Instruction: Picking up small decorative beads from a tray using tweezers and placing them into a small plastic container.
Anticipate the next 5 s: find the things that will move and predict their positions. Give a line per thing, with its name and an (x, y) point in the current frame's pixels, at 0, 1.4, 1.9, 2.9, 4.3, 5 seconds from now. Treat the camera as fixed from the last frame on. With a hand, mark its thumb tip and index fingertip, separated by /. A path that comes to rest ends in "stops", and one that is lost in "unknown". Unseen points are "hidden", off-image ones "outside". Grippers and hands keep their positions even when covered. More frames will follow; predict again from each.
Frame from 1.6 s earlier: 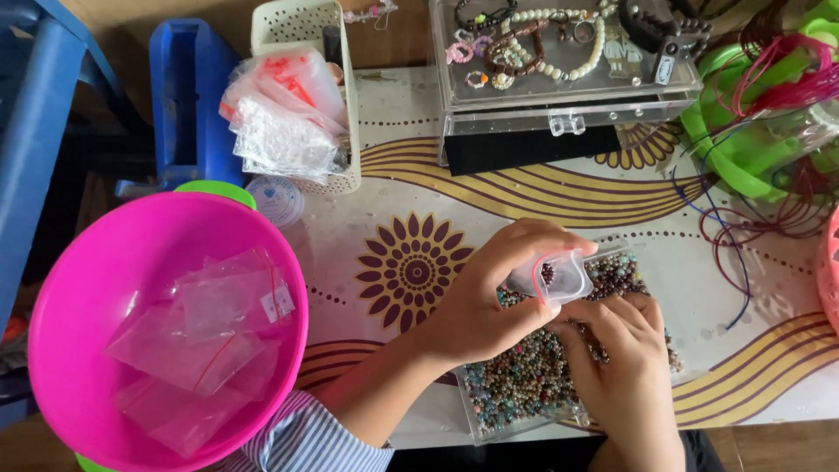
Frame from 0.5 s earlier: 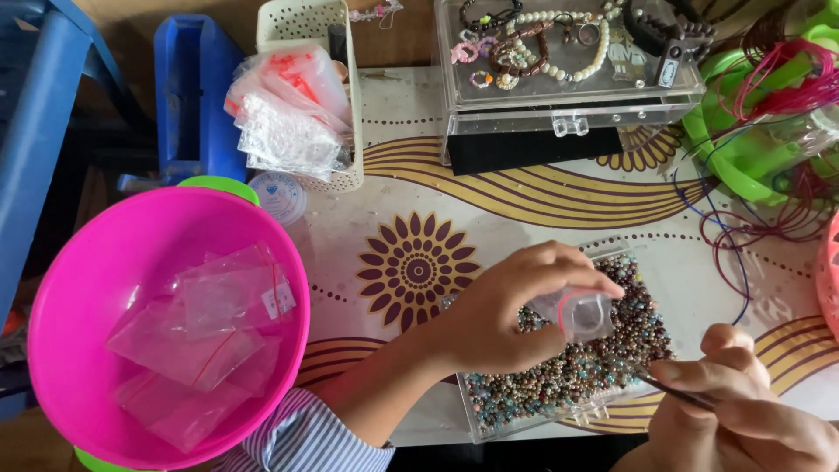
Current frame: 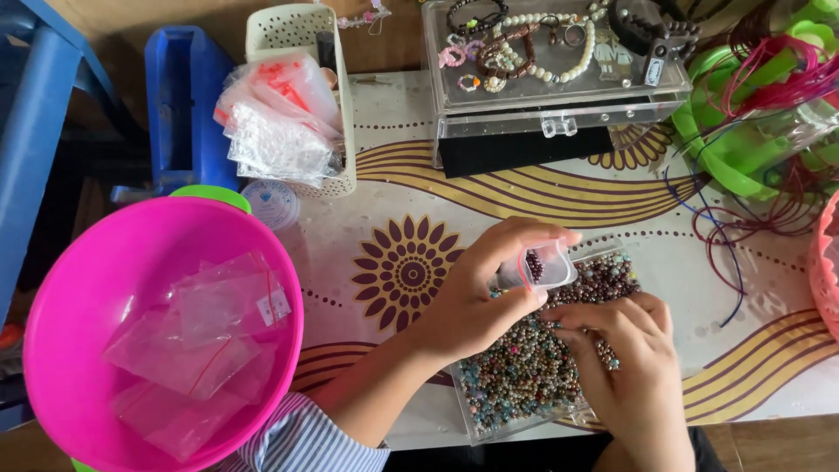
small clear zip bag with dark beads: (540, 266) (537, 264) (552, 282) (491, 217) (540, 216) (524, 224)
metal tweezers: (556, 325) hidden (711, 350) (512, 309) (658, 220) (553, 284)
left hand: (540, 289)/(566, 240) (532, 287)/(562, 236) (546, 305)/(582, 261) (499, 238)/(513, 182) (543, 236)/(569, 194) (526, 247)/(553, 201)
right hand: (567, 324)/(559, 320) (569, 340)/(566, 342) (701, 345)/(741, 352) (508, 315)/(502, 303) (662, 224)/(664, 217) (551, 297)/(548, 282)

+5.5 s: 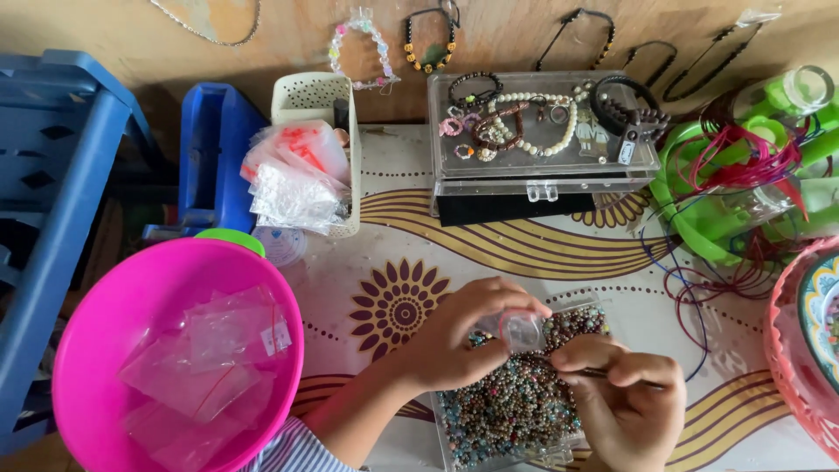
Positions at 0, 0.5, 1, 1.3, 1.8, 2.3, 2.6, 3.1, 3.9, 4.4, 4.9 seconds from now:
small clear zip bag with dark beads: (516, 329) (484, 286) (488, 289) (494, 295) (495, 299) (525, 345) (502, 301) (492, 293) (495, 297) (497, 298) (501, 306)
metal tweezers: (590, 372) (515, 349) (508, 351) (526, 356) (561, 365) (602, 375) (593, 360) (506, 355) hidden hidden hidden
left hand: (511, 344)/(542, 316) (488, 305)/(511, 267) (488, 309)/(514, 269) (492, 316)/(519, 278) (492, 317)/(520, 282) (509, 360)/(552, 324) (501, 319)/(527, 284) (493, 312)/(518, 275) (497, 314)/(519, 280) (495, 317)/(520, 282) (499, 321)/(525, 288)
right hand: (575, 381)/(617, 384) (516, 357)/(523, 350) (509, 354)/(507, 348) (509, 360)/(509, 351) (502, 361)/(501, 353) (567, 372)/(603, 380) (565, 358)/(597, 362) (501, 366)/(497, 352) (510, 368)/(502, 362) (512, 365)/(505, 361) (502, 371)/(498, 360)

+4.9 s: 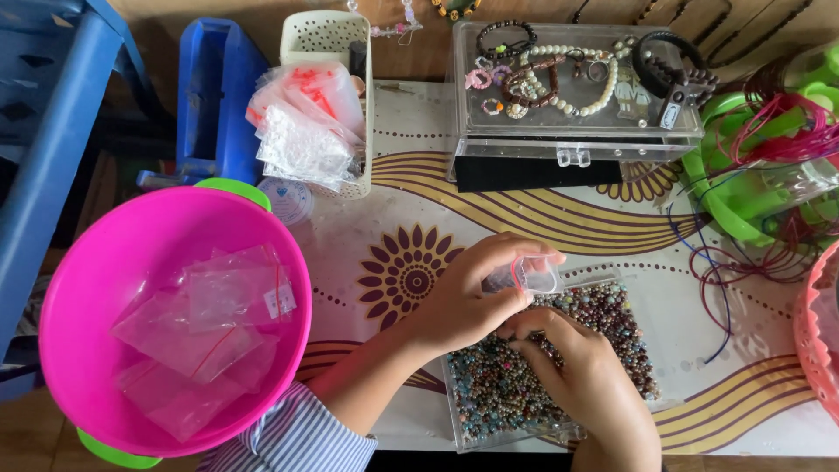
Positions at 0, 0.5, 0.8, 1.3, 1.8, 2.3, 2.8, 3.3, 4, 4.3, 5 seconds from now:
small clear zip bag with dark beads: (524, 275) (549, 309) (518, 261) (520, 267) (530, 278) (514, 253) (547, 303) (513, 258) (515, 263) (517, 265) (546, 302)
metal tweezers: hidden (623, 346) (549, 341) (589, 343) (636, 347) (620, 346) (606, 345) (525, 325) hidden hidden (631, 345)
left hand: (521, 292)/(552, 258) (535, 323)/(576, 297) (518, 282)/(547, 245) (523, 286)/(551, 252) (527, 293)/(562, 260) (518, 275)/(538, 225) (537, 323)/(578, 285) (513, 281)/(539, 229) (515, 283)/(543, 236) (515, 286)/(547, 238) (534, 319)/(578, 284)
right hand: (518, 345)/(515, 333) (597, 343)/(644, 363) (546, 346)/(560, 339) (532, 346)/(530, 350) (609, 343)/(665, 356) (519, 341)/(511, 331) (590, 333)/(625, 363) (526, 327)/(525, 322) (525, 340)/(519, 332) (520, 337)/(518, 327) (610, 340)/(664, 358)

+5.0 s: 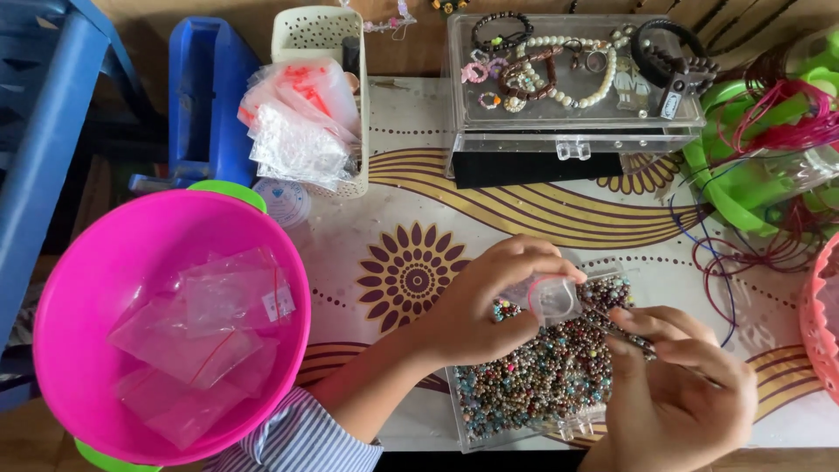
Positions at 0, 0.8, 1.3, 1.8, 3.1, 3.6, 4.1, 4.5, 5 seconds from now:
small clear zip bag with dark beads: (545, 298) (524, 268) (527, 271) (518, 264) (518, 262) (543, 289) (531, 276) stops
metal tweezers: (632, 338) (634, 339) (635, 339) (515, 326) (514, 325) (648, 361) (553, 367) hidden hidden
left hand: (533, 314)/(578, 279) (517, 287)/(551, 244) (521, 290)/(559, 248) (512, 283)/(547, 242) (514, 281)/(545, 237) (533, 303)/(570, 269) (524, 293)/(557, 255) stops
right hand: (611, 334)/(665, 351) (540, 334)/(531, 334) (600, 335)/(658, 342) (520, 327)/(524, 321) (518, 330)/(519, 322) (622, 350)/(666, 374) (547, 373)/(545, 365) (515, 372)/(508, 367) (520, 369)/(513, 366)

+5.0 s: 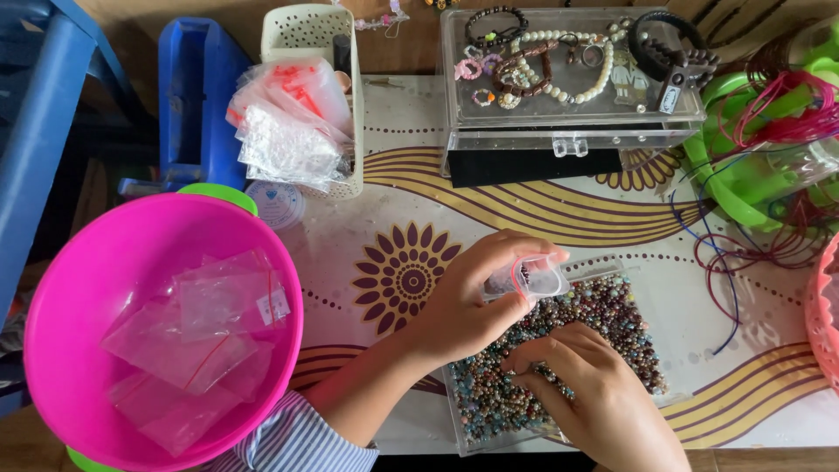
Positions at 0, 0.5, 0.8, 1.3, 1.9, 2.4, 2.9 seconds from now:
small clear zip bag with dark beads: (530, 278) (535, 281) (555, 322) (513, 258) (515, 258) (519, 266) (521, 266)
metal tweezers: hidden hidden (663, 374) (512, 333) hidden hidden hidden
left hand: (520, 295)/(556, 253) (523, 298)/(562, 258) (535, 336)/(588, 305) (510, 280)/(540, 236) (512, 280)/(541, 234) (517, 286)/(551, 243) (514, 286)/(551, 246)
right hand: (519, 370)/(512, 367) (528, 381)/(523, 373) (617, 364)/(671, 374) (512, 336)/(521, 331) (510, 334)/(504, 330) (525, 346)/(514, 340) (508, 334)/(509, 329)

